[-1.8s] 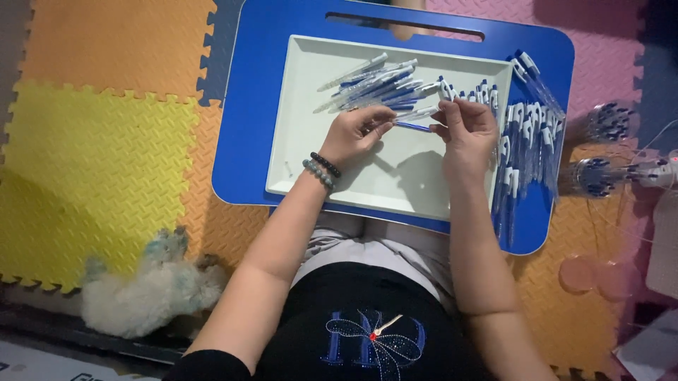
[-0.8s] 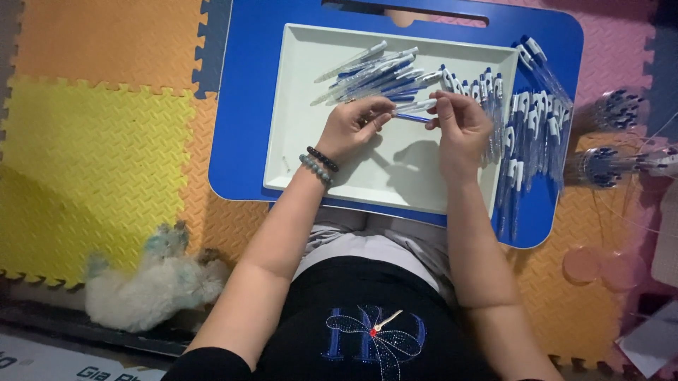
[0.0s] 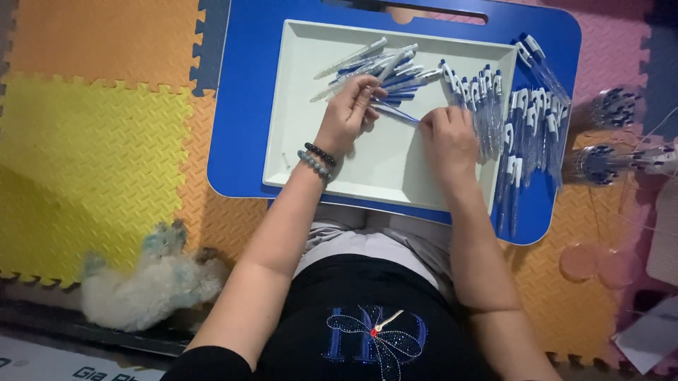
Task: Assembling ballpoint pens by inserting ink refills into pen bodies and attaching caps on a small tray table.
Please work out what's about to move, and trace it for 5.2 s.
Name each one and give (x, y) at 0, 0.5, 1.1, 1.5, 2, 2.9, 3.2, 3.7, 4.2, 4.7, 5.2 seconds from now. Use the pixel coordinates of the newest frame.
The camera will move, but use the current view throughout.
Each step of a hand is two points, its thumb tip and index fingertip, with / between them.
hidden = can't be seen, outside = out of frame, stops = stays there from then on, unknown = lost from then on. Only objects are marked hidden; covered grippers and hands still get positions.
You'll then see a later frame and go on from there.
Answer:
clear pen barrel with white clip: (381, 78) (391, 100) (394, 100) (393, 100) (394, 98) (384, 84) (387, 90) (393, 97) stops
blue ink refill: (400, 112) (470, 82) (463, 79) (426, 83) (407, 89) hidden hidden hidden hidden hidden hidden
blue pen push-button cap: (390, 104) (390, 104) (390, 104) (390, 104) (390, 104) (392, 102) (409, 93) (441, 75) (438, 77) (438, 74) (432, 71)
left hand: (367, 88)/(379, 83) (381, 107)/(390, 98) (380, 110)/(391, 100) (382, 107)/(392, 98) (382, 107)/(391, 97) (373, 92)/(381, 83) (377, 95)/(385, 85) (381, 108)/(389, 93) (383, 108)/(390, 95) (379, 105)/(389, 93) (377, 99)/(388, 92)
right hand: (423, 125)/(427, 123) (512, 79)/(515, 77) (514, 61)/(522, 63) (453, 71)/(457, 68) (432, 83)/(434, 80) (404, 107)/(405, 101) (420, 87)/(420, 88) (470, 63)/(477, 68) (458, 68)/(464, 70) (455, 67)/(452, 58) (448, 61)/(446, 52)

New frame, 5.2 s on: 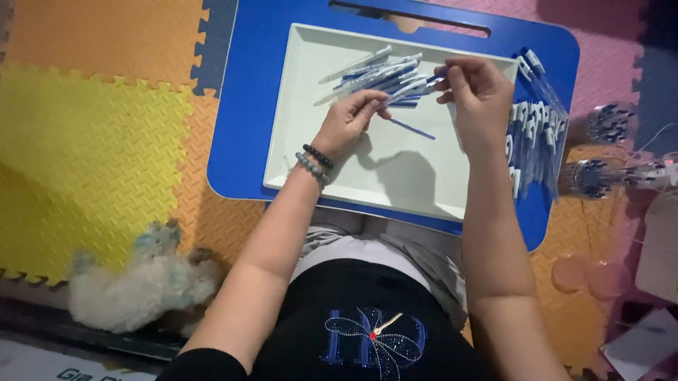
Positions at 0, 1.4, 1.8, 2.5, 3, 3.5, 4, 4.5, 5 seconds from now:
right hand: (450, 70)/(448, 62) (438, 71)/(435, 79) (433, 74)/(439, 76) (430, 77)/(434, 77) (431, 79)/(429, 75) (429, 84)/(435, 75) (490, 86)/(501, 75) (417, 96)/(411, 89) (408, 103)/(408, 100)

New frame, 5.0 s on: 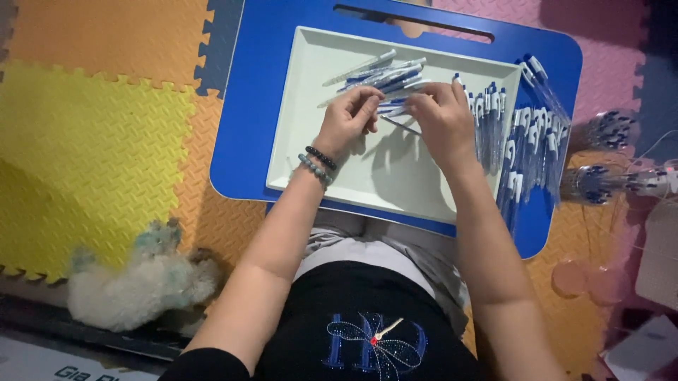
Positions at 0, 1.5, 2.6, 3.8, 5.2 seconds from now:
clear pen barrel with white clip: (390, 108) (360, 57) (390, 112) (379, 89) (392, 110)
blue ink refill: (406, 128) (406, 128) (406, 128) (407, 119) (444, 75)
left hand: (376, 97)/(383, 94) (360, 64)/(359, 30) (385, 121)/(393, 105) (375, 101)/(380, 84) (385, 122)/(393, 103)
right hand: (412, 105)/(413, 102) (335, 146)/(323, 134) (431, 81)/(437, 78) (426, 126)/(427, 126) (472, 52)/(491, 33)

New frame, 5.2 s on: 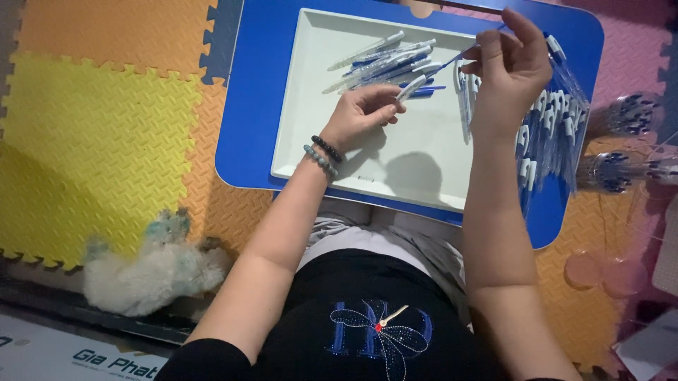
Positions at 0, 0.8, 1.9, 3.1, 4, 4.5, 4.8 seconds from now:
clear pen barrel with white clip: (400, 98) (399, 96) (383, 76) (392, 86) (400, 95) stops
blue ink refill: (453, 59) (417, 74) hidden hidden hidden hidden hidden
blue pen push-button cap: (420, 95) (420, 95) (420, 95) (406, 97) (433, 64) (436, 64) (438, 61)
left hand: (393, 111)/(402, 91) (391, 110)/(400, 91) (381, 90)/(385, 72) (388, 95)/(392, 79) (394, 108)/(401, 92) stops
right hand: (485, 34)/(507, 13) (424, 68)/(434, 59) (435, 105)/(435, 100) (415, 99)/(420, 89) (458, 50)/(466, 43) (448, 54)/(457, 49) (448, 55)/(451, 40)

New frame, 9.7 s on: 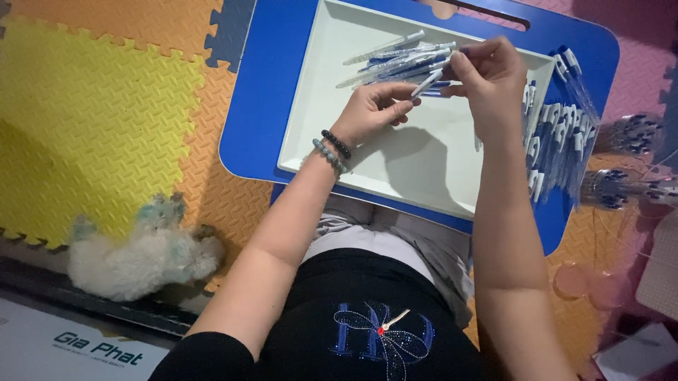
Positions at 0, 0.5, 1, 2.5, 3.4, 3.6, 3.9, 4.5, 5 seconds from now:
right hand: (454, 57)/(466, 53) (464, 57)/(474, 39) (454, 65)/(471, 40) (466, 62)/(479, 41) (462, 63)/(472, 47) (458, 63)/(476, 54) (458, 62)/(470, 48) (447, 55)/(459, 42) (442, 64)/(450, 49)

